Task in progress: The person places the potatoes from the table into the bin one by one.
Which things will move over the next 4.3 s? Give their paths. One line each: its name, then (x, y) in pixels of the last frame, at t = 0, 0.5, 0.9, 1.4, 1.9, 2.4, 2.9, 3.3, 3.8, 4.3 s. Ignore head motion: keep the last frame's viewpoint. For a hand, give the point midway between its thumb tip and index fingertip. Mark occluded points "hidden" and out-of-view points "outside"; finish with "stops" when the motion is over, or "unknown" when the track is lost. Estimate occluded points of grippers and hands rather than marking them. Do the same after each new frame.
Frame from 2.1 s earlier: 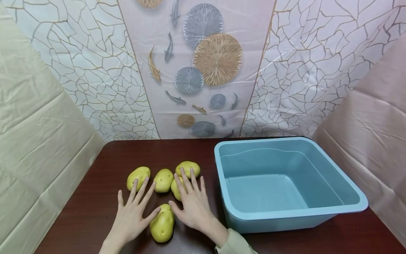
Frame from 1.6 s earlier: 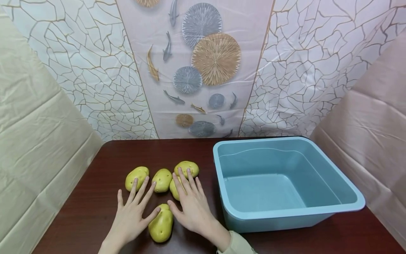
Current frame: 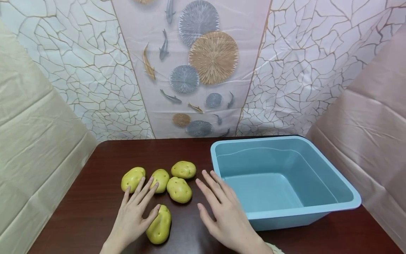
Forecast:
left hand: (165, 192) (164, 196) (165, 197) (164, 197) (163, 194) (168, 192) (172, 191) (177, 190) (180, 198) (178, 207)
right hand: (202, 191) (235, 193) (266, 187) (291, 173) (316, 160) (323, 161) (318, 163) (316, 163) stops

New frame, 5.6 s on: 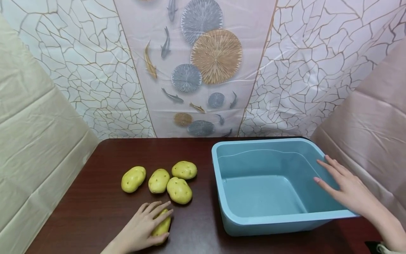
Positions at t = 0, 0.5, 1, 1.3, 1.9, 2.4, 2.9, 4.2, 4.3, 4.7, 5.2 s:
large yellow potato: (159, 226) (159, 225) (159, 225) (159, 226) (159, 225) (160, 225) (161, 223) (165, 214) (165, 213) (166, 207) (170, 203)

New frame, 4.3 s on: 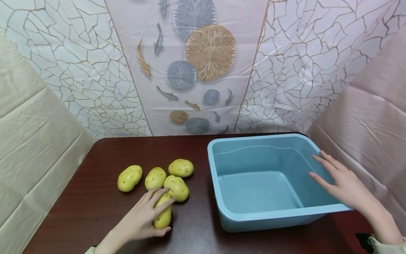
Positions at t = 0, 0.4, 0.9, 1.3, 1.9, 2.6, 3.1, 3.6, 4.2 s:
large yellow potato: (162, 211) (162, 206) (166, 201) (169, 199) (171, 194) (173, 186) (182, 181) (192, 171) (202, 167)
left hand: (177, 211) (178, 206) (182, 203) (186, 201) (187, 196) (190, 189) (199, 184) (209, 175) (219, 172)

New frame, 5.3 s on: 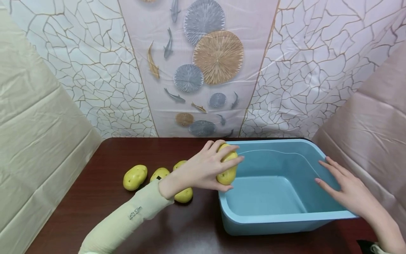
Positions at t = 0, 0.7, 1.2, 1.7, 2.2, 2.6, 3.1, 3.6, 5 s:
large yellow potato: (226, 164) (237, 160) (242, 160) (246, 161) (252, 163) (255, 165) (255, 165) (285, 196) (285, 196)
left hand: (241, 172) (252, 169) (257, 169) (259, 171) (265, 173) (267, 175) (267, 176) (271, 170) (258, 172)
right hand: (320, 169) (320, 169) (315, 170) (308, 171) stops

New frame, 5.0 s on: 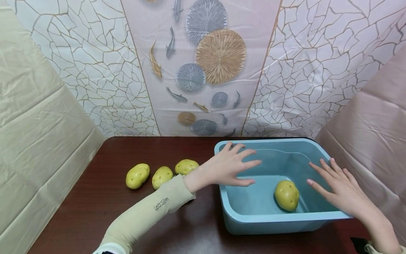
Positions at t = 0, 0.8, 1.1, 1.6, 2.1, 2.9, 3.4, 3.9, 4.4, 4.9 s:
left hand: (261, 171) (252, 176) (250, 177) (246, 180) (240, 180) (226, 181) (217, 185) (209, 192) (203, 195) (199, 197)

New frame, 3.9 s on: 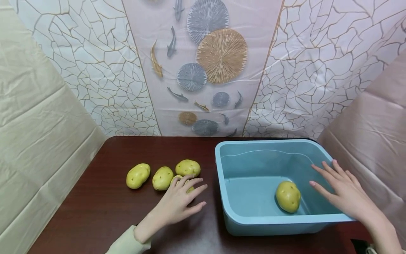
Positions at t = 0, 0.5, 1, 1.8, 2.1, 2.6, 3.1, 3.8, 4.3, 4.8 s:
left hand: (209, 193) (203, 195) (199, 197) (195, 194) (195, 192) (195, 190) (196, 188) (198, 188) stops

